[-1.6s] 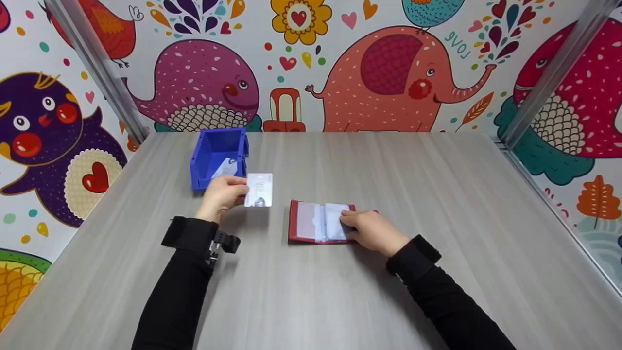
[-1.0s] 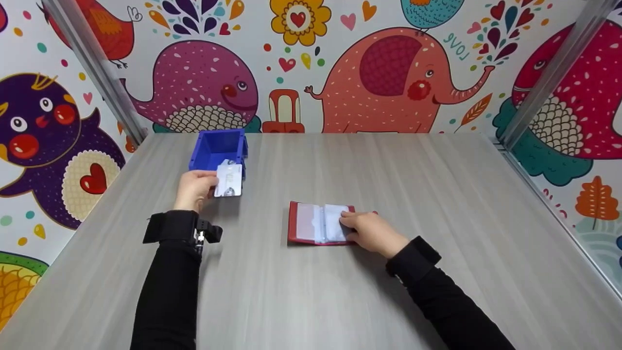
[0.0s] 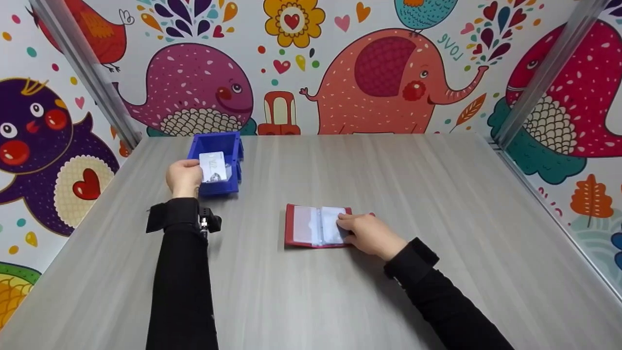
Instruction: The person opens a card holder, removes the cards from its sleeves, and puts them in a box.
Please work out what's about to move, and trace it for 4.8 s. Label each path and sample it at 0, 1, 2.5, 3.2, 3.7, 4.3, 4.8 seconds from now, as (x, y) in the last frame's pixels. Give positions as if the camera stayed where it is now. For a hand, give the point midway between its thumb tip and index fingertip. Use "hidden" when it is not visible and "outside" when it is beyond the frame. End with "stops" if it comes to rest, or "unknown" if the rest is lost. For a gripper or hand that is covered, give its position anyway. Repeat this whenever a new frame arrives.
left hand: (197, 170) (201, 164) (209, 168) (224, 171) (242, 179) (266, 192) (282, 204)

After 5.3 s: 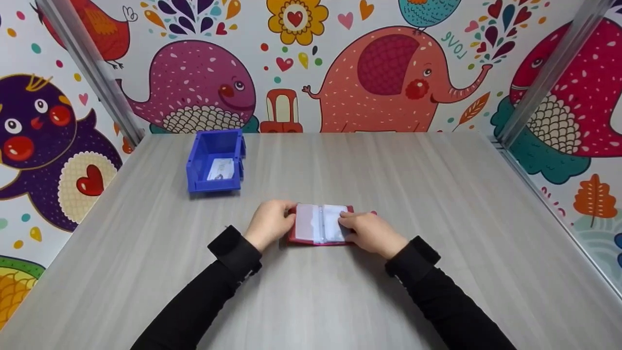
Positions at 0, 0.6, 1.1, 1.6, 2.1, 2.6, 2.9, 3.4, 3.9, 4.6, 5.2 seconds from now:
left hand: (296, 214) (291, 231) (293, 233) (291, 234) (292, 233) (292, 234) (292, 234) (292, 234) (292, 233) (296, 228) (317, 236)

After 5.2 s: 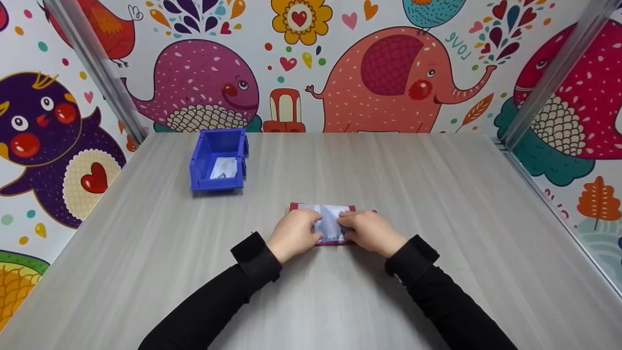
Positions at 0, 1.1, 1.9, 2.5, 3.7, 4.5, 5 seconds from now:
left hand: (319, 236) (324, 240) (322, 240) (324, 229) (303, 224) (295, 229) (295, 233)
right hand: (343, 234) (342, 234) (346, 225) (347, 218) (346, 225) (349, 232) (349, 232)

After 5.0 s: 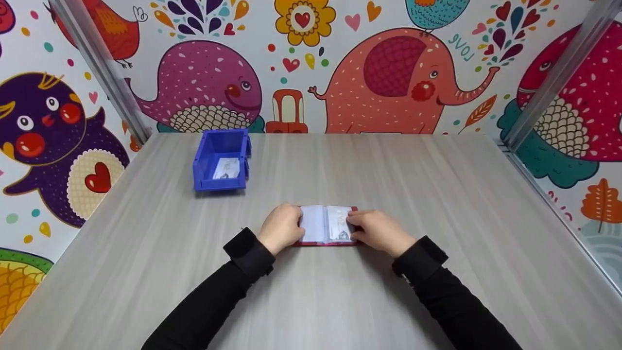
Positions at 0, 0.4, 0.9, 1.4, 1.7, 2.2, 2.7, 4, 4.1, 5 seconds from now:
left hand: (297, 233) (296, 234) (298, 233) (313, 221) (321, 222) (325, 225) stops

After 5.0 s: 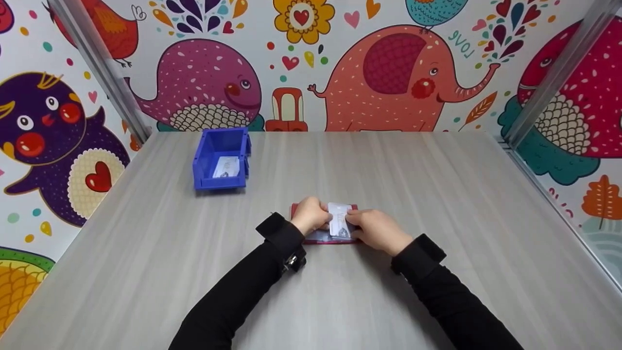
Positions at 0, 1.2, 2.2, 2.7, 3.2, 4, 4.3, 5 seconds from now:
white printed card: (339, 220) (338, 220) (328, 219) (320, 219) (314, 219) (302, 218) (287, 209) (237, 185)
left hand: (327, 222) (327, 222) (317, 219) (310, 220) (304, 219) (291, 218) (276, 210) (227, 187)

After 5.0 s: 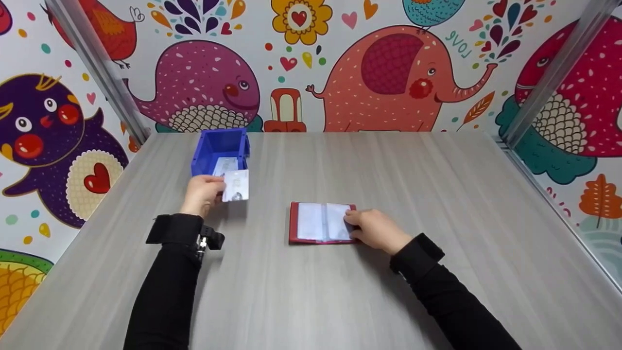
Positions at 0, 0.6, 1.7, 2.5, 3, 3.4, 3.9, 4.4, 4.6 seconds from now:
white printed card: (235, 186) (222, 173) (221, 162) (227, 167) stops
left hand: (226, 188) (209, 176) (206, 165) (208, 165) (213, 166) (215, 167) (241, 176) (273, 191) (280, 198)

